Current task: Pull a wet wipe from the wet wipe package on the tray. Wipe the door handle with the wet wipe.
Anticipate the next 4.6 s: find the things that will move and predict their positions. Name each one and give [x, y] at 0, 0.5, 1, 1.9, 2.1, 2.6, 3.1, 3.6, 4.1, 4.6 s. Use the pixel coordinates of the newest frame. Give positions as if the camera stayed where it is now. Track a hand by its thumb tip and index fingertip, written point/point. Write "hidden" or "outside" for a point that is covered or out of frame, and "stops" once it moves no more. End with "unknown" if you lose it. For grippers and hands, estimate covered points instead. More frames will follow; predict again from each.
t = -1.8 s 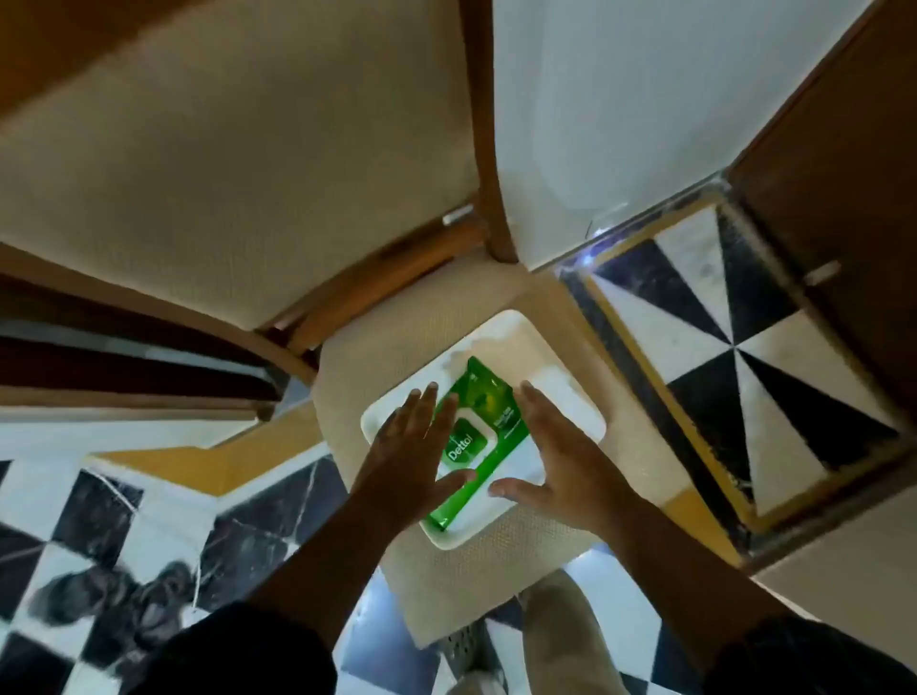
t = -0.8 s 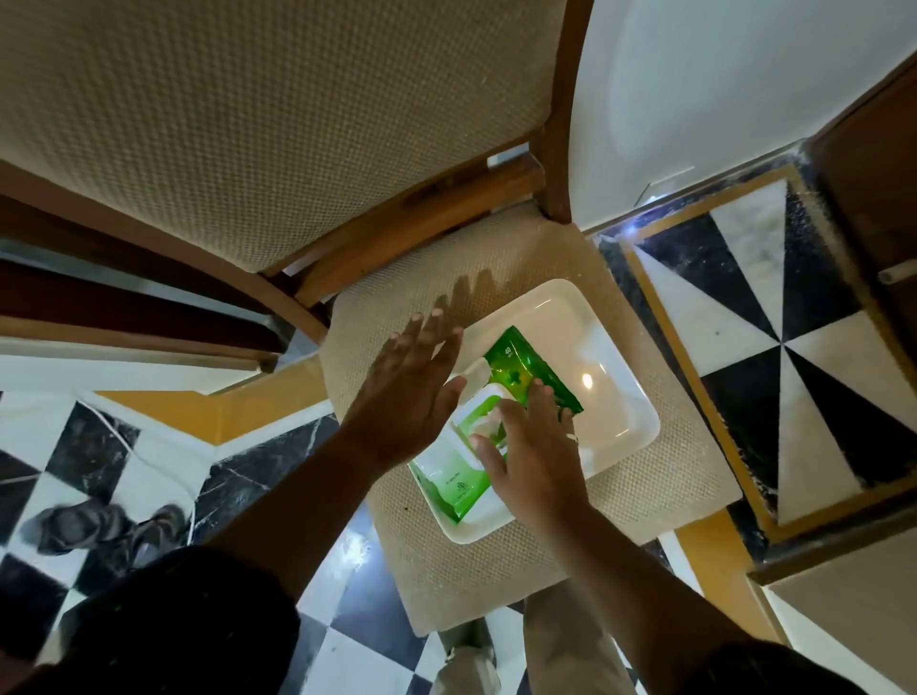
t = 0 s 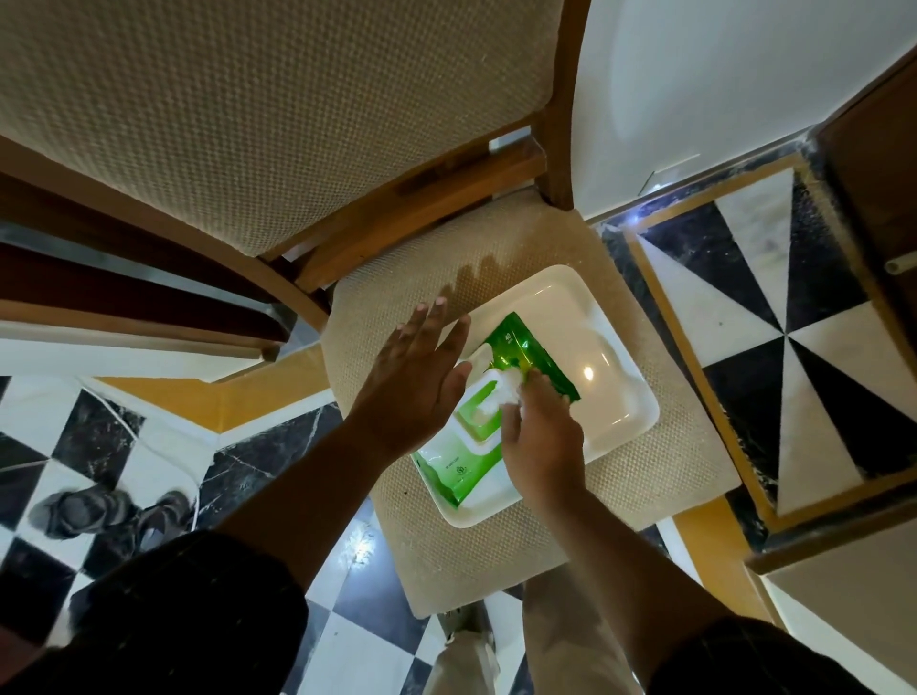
white wet wipe: [509, 384] [496, 410] [586, 361] hidden hidden hidden hidden hidden hidden hidden
right hand: [509, 402]/[518, 390] [487, 425]/[504, 404] [593, 362]/[591, 352] unknown

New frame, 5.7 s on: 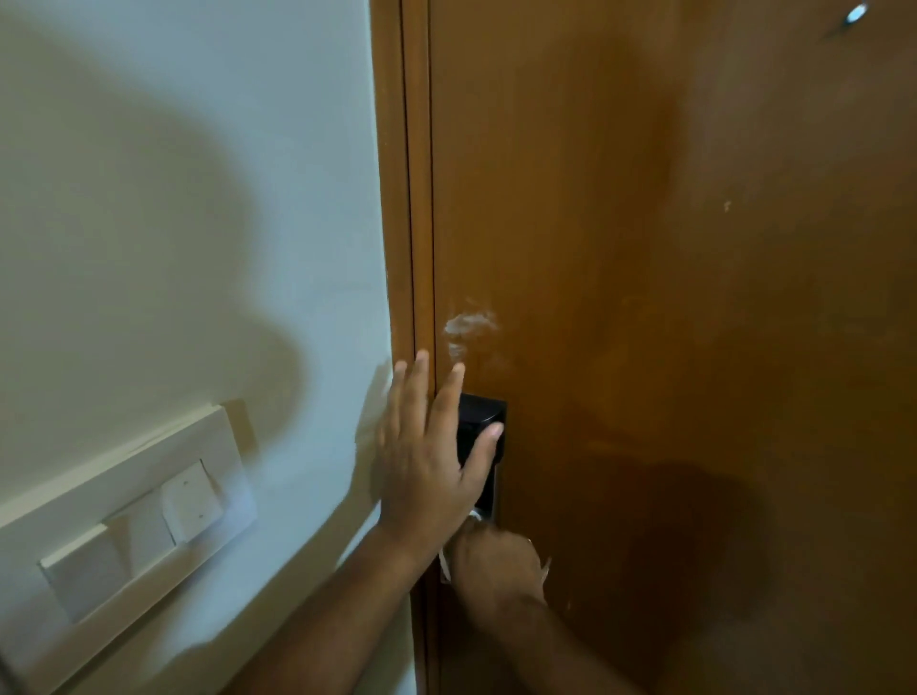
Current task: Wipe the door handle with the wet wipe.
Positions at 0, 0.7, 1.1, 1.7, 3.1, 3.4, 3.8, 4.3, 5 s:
white wet wipe: [453, 556] [536, 579] hidden hidden [526, 600] [509, 584] hidden hidden [539, 579]
left hand: [495, 423]/[458, 364] [556, 373]/[539, 284] [556, 364]/[538, 275] stops
right hand: [467, 544]/[472, 547] [557, 607]/[529, 553] [476, 596]/[455, 549] [494, 601]/[470, 556] [530, 602]/[542, 556] [517, 634]/[495, 575] [477, 584]/[457, 536] [506, 606]/[479, 569] [532, 616]/[538, 552]

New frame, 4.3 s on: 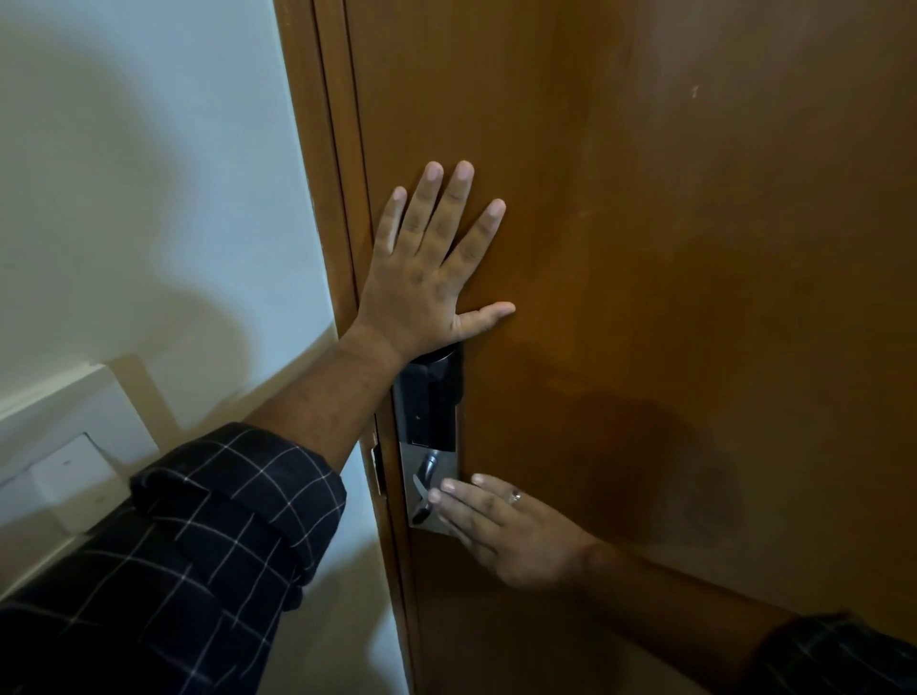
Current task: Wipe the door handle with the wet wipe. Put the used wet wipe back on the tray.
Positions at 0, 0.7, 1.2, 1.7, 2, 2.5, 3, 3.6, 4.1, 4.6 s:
white wet wipe: hidden [506, 511] hidden hidden hidden [482, 555] [510, 620] outside hidden hidden
left hand: [509, 294]/[488, 194] [507, 294]/[488, 192] [508, 294]/[485, 195] [509, 295]/[491, 194] [508, 298]/[488, 198] [466, 351]/[463, 324] [464, 590]/[472, 579] outside unknown
right hand: [475, 541]/[445, 510] [502, 547]/[503, 486] [414, 518]/[397, 465] [549, 543]/[518, 487] [515, 535]/[481, 462] [485, 549]/[470, 528] [519, 620]/[519, 603] outside unknown

